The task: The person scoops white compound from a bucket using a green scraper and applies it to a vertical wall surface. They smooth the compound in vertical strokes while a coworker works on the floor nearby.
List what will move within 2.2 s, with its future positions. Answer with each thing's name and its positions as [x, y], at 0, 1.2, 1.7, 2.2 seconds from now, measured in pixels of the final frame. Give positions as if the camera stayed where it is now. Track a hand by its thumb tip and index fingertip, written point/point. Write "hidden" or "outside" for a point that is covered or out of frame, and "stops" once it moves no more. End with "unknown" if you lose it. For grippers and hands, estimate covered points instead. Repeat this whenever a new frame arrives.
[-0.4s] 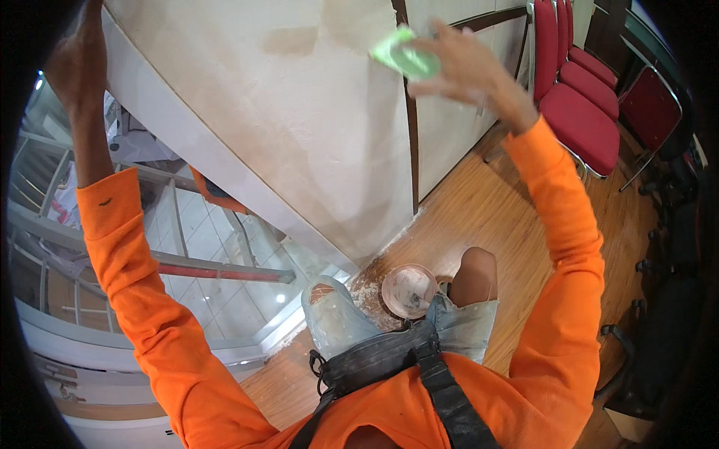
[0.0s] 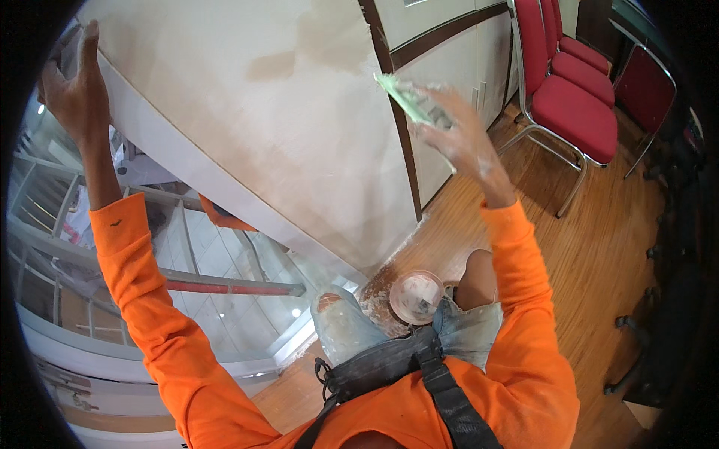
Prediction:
green plastic scraper: [409, 101] hidden [404, 296] [404, 296]
right hand: [415, 132]/[410, 91] [401, 304]/[404, 303] [445, 288]/[451, 285] [427, 305]/[427, 308]

